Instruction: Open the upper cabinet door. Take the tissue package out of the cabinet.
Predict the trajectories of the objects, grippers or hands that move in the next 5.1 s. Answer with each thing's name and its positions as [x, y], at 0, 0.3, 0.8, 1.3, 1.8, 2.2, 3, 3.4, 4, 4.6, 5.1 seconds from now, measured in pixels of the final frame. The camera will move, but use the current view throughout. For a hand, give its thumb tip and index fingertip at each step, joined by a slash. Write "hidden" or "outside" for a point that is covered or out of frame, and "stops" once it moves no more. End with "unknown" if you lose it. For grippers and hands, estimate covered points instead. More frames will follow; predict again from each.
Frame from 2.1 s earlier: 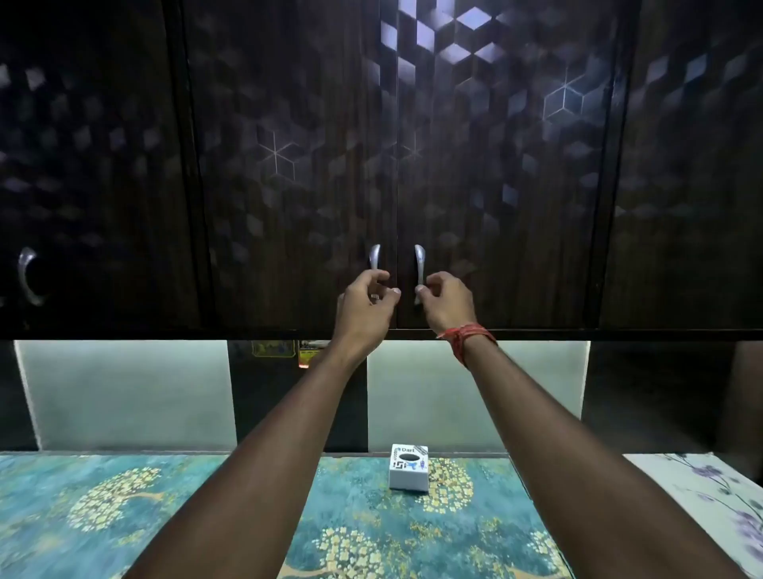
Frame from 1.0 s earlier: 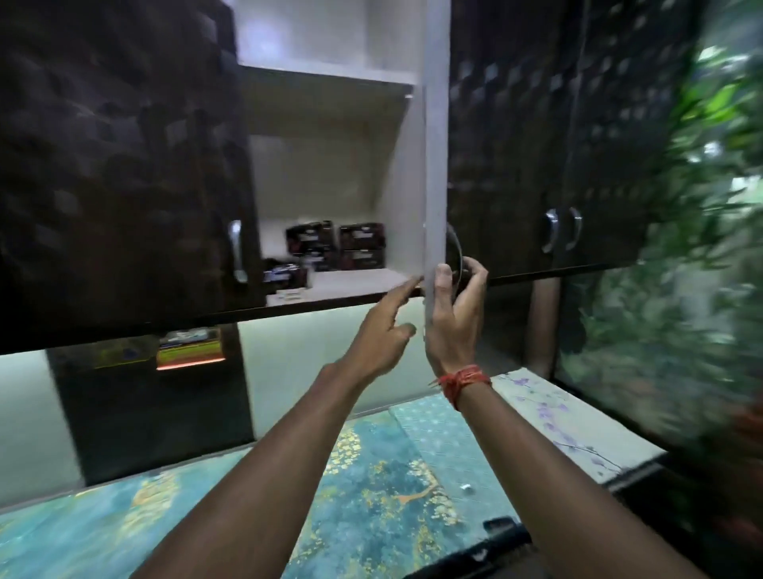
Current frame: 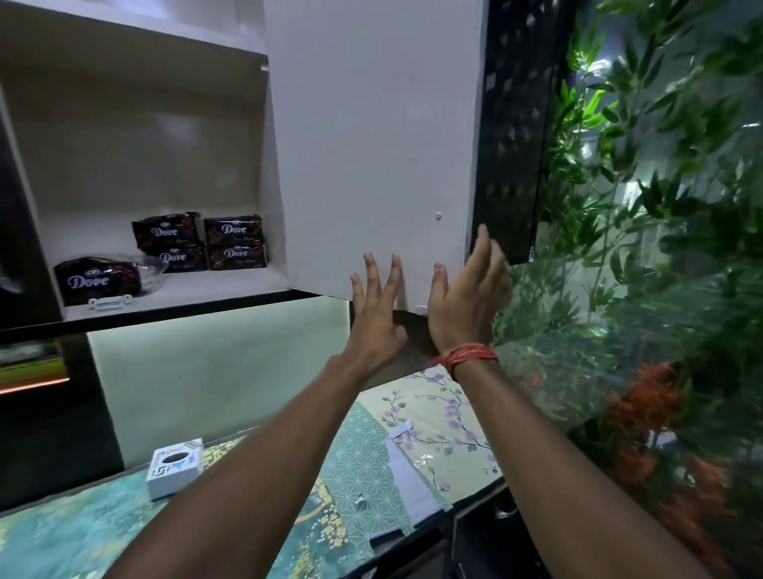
dark cabinet door with white inside (right-hinged): [376, 149] [309, 188] stops
dark cabinet door with white inside (left-hinged): [21, 233] [21, 233] outside outside hidden hidden hidden hidden hidden hidden hidden
black and clear Dove tissue wrapper: [103, 278] [103, 278] [103, 278] [103, 278] [103, 278] [103, 278] [103, 278] [103, 278] [103, 281] [58, 308] [114, 477]
stack of white tissues: hidden hidden hidden hidden hidden hidden hidden hidden hidden [19, 295] [98, 464]
left hand: [390, 325]/[396, 256] [307, 294]/[312, 269] outside outside unknown
right hand: [438, 264]/[478, 230] [288, 251]/[286, 220] [49, 246]/[39, 241] outside outside unknown

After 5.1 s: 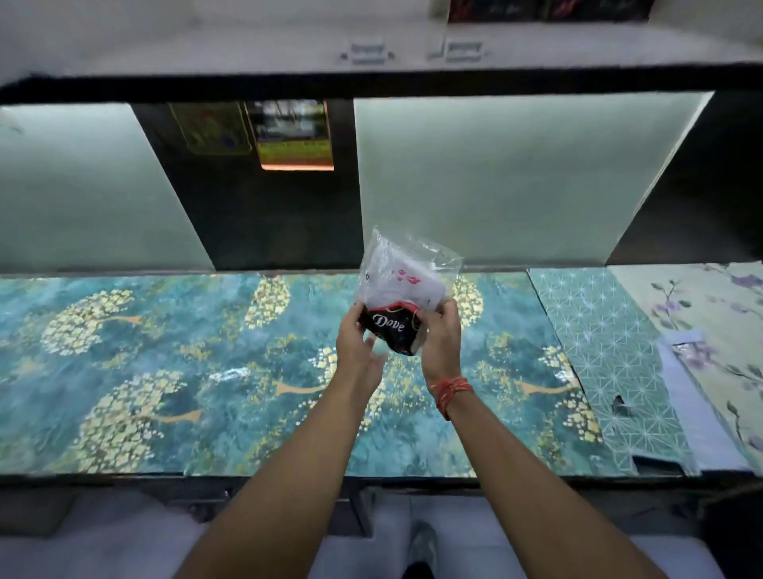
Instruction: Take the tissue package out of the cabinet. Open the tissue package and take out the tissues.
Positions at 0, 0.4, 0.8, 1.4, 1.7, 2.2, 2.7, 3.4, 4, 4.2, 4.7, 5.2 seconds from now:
black and clear Dove tissue wrapper: [402, 298] [381, 295] [374, 292] [368, 287] [367, 293] [321, 279] [325, 252] stops
stack of white tissues: [402, 286] [387, 274] [381, 279] [376, 285] [376, 288] [395, 273] [365, 298] [369, 304] stops
white Dart tissue box: [414, 285] [414, 285] [414, 285] [414, 285] [414, 285] [414, 285] [414, 285] [407, 284] [397, 279] [405, 279] [426, 303] [422, 309]
square tissue box base with four feet: hidden hidden hidden hidden hidden hidden hidden hidden [384, 294] [373, 298] [325, 309] [317, 317]
left hand: [370, 303]/[381, 308] [360, 314]/[370, 324] [353, 317]/[359, 318] [352, 321]/[360, 323] [352, 319]/[360, 321] [293, 317]/[286, 327] [341, 312]/[341, 313] [380, 297]/[360, 290] [390, 287]/[386, 281] [370, 280]/[380, 295] [318, 286]/[334, 302] [339, 313]/[318, 311]
right hand: [421, 313]/[423, 301] [393, 319]/[400, 314] [395, 288]/[397, 291] [389, 310]/[388, 312] [384, 318]/[386, 312] [417, 302]/[419, 298] [374, 327]/[378, 323] [404, 290]/[408, 275] [410, 276]/[406, 269] [427, 277]/[419, 279] [461, 312]/[443, 313] [460, 327]/[446, 332]

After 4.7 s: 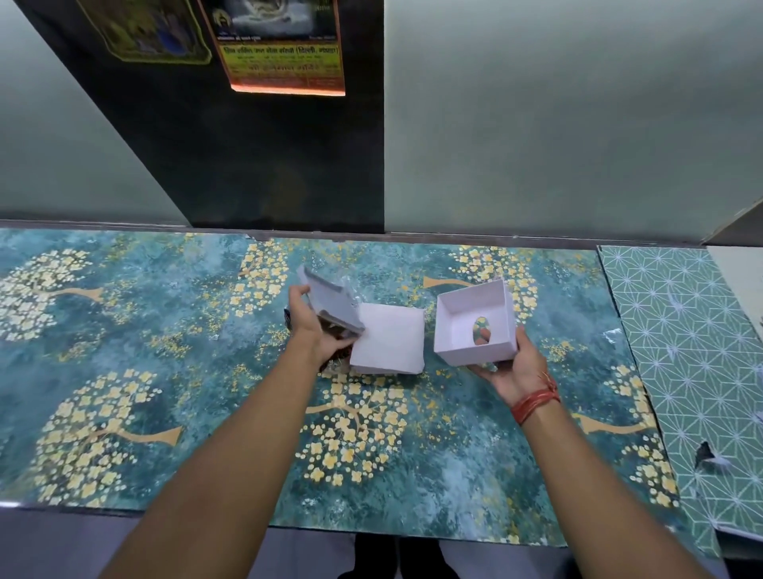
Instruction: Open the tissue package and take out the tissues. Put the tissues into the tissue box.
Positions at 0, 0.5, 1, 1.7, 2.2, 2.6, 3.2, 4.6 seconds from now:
stack of white tissues: [389, 339] [389, 339] [388, 333] [392, 342] [416, 354] [453, 345] [489, 321] [475, 338]
white Dart tissue box: [475, 322] [467, 330] [487, 332] [487, 332] [487, 332] [487, 332] [487, 332] [501, 336]
left hand: [320, 282]/[343, 297] [349, 317]/[321, 309] [374, 342]/[368, 356] [379, 354]/[382, 352] [402, 342]/[410, 343] [431, 330]/[431, 325] [464, 316]/[458, 311] [456, 359]/[453, 319]
right hand: [518, 326]/[491, 324] [510, 339]/[490, 344] [397, 350]/[408, 347] [396, 351]/[409, 342] [413, 348]/[422, 331] [471, 328]/[470, 328] [502, 316]/[513, 309] [476, 349]/[472, 313]

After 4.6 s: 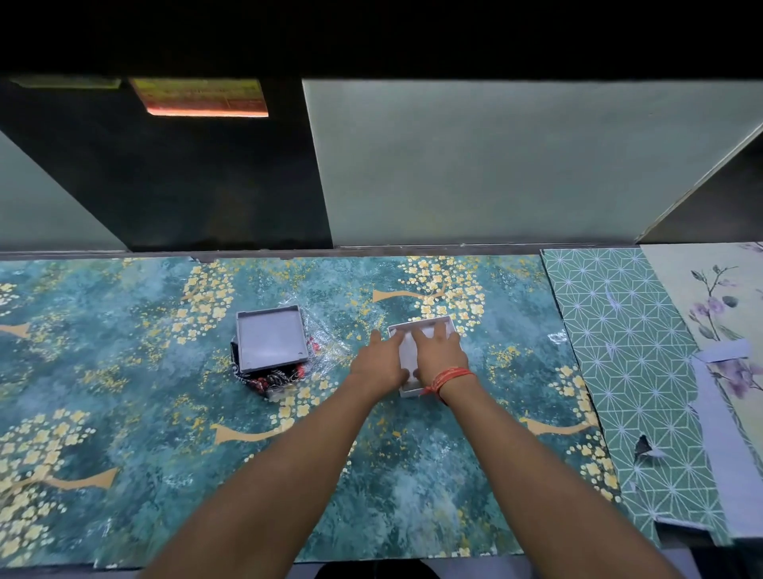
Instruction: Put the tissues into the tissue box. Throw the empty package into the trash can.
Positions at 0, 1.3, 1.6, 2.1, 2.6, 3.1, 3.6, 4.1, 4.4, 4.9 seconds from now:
black and clear Dove tissue wrapper: [278, 377] [278, 377] [278, 377] [278, 377] [278, 377] [278, 377] [278, 377] [278, 377] [278, 377] [614, 292]
stack of white tissues: [417, 352] [381, 374] [381, 374] hidden hidden hidden hidden hidden hidden hidden
white Dart tissue box: [423, 355] [371, 399] stops
square tissue box base with four feet: [272, 338] [270, 337] [275, 333] [337, 348] [379, 374] [374, 376] [375, 375] [382, 363] stops
left hand: [403, 373]/[400, 332] [247, 357]/[242, 339] [242, 332]/[239, 330] [311, 335]/[325, 338] [350, 379]/[353, 388] [344, 381]/[348, 390] [342, 380]/[351, 359] [437, 326]/[434, 311] [527, 308]/[524, 294] [552, 303]/[551, 285]
right hand: [421, 362]/[417, 326] [298, 351]/[301, 350] [294, 340]/[297, 336] [329, 362]/[355, 325] [379, 386]/[407, 353] [378, 385]/[402, 354] [377, 386]/[402, 333] [461, 338]/[476, 323] [551, 325]/[561, 313] [580, 312]/[599, 291]

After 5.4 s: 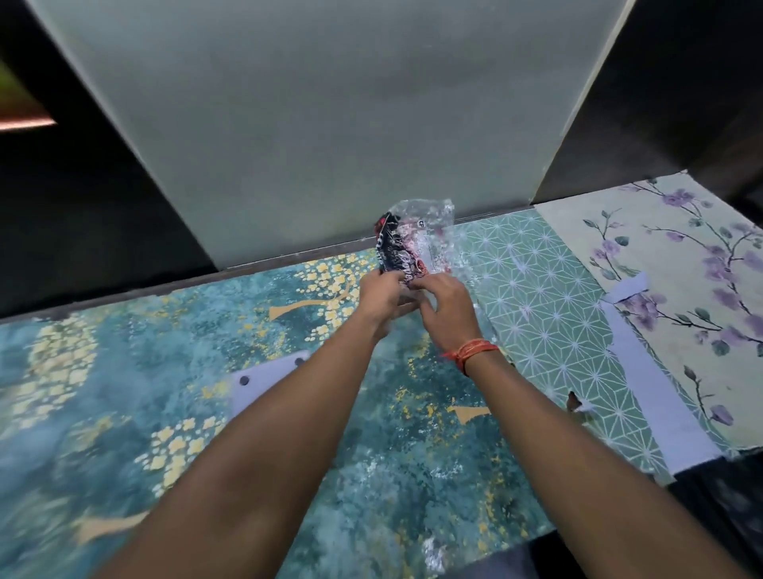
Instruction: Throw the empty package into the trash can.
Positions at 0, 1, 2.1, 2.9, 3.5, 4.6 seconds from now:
black and clear Dove tissue wrapper: [415, 242] [190, 353] [189, 332] [181, 362] [291, 524] outside
white Dart tissue box: [267, 389] [247, 367] [276, 302] stops
left hand: [402, 280]/[405, 276] [189, 390]/[226, 387] [181, 352]/[193, 356] [176, 385]/[209, 391] [226, 556]/[225, 535] outside
right hand: [421, 295]/[411, 287] [246, 392]/[240, 323] [278, 290]/[304, 294] [203, 378]/[227, 378] [344, 507]/[344, 501] outside

